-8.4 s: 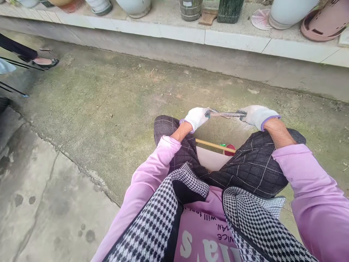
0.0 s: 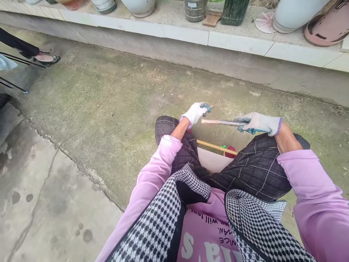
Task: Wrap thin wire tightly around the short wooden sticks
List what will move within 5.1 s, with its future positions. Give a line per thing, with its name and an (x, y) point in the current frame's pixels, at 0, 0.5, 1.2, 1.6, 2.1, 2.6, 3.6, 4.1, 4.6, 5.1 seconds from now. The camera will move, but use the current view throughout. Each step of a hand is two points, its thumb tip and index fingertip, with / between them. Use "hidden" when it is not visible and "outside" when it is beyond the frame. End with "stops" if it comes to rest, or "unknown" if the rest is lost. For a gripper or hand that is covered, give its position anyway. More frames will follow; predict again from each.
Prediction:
thick wire-wrapped wooden stick: (224, 122) (223, 110) (224, 110) (225, 114) (221, 113) (217, 118) (206, 106) (199, 107) (208, 136) (196, 110)
thin stick with coiled wire: (209, 108) hidden hidden hidden (211, 115) (226, 108) stops
thin wire strand: hidden hidden hidden hidden hidden hidden hidden (196, 125) (208, 124) (197, 122)
left hand: (208, 110)/(209, 112) (211, 120)/(215, 122) (213, 114)/(214, 116) (209, 114)/(210, 117) (205, 112)/(205, 111) (197, 109)/(196, 115) (198, 131)/(190, 130) (193, 127)/(187, 128) (189, 142)/(194, 138) (182, 127)/(184, 116)
right hand: (236, 132)/(236, 129) (232, 120)/(231, 118) (235, 123)/(231, 118) (236, 122)/(234, 120) (233, 124)/(228, 119) (230, 127)/(225, 123) (205, 130)/(200, 130) (203, 131)/(198, 132) (219, 114)/(217, 118) (207, 132)/(203, 135)

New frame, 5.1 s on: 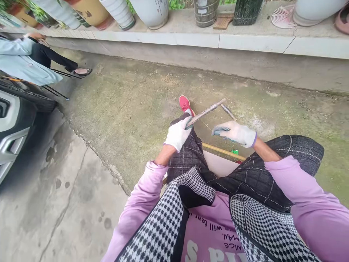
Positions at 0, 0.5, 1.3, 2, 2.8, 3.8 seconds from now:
thick wire-wrapped wooden stick: (205, 113) (216, 115) (193, 102) (220, 128) (226, 141) (221, 112)
left hand: (191, 129)/(193, 119) (197, 132)/(200, 122) (197, 118)/(194, 121) (204, 148)/(206, 142) (204, 152)/(209, 148) (215, 140)/(217, 132)
right hand: (216, 136)/(212, 138) (220, 125)/(221, 123) (214, 131)/(215, 134) unknown

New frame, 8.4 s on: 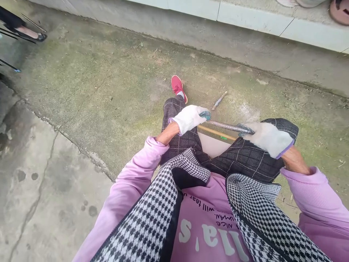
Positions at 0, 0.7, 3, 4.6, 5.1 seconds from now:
thick wire-wrapped wooden stick: (229, 127) (220, 134) (227, 136) (231, 128) (233, 123)
left hand: (205, 118)/(206, 121) (213, 120)/(214, 122) (213, 122)/(214, 123) (214, 123)/(218, 125) (208, 125)/(209, 127)
right hand: (242, 135)/(238, 135) (229, 149)/(231, 148) (236, 149)/(235, 140) (236, 147)/(229, 139) unknown

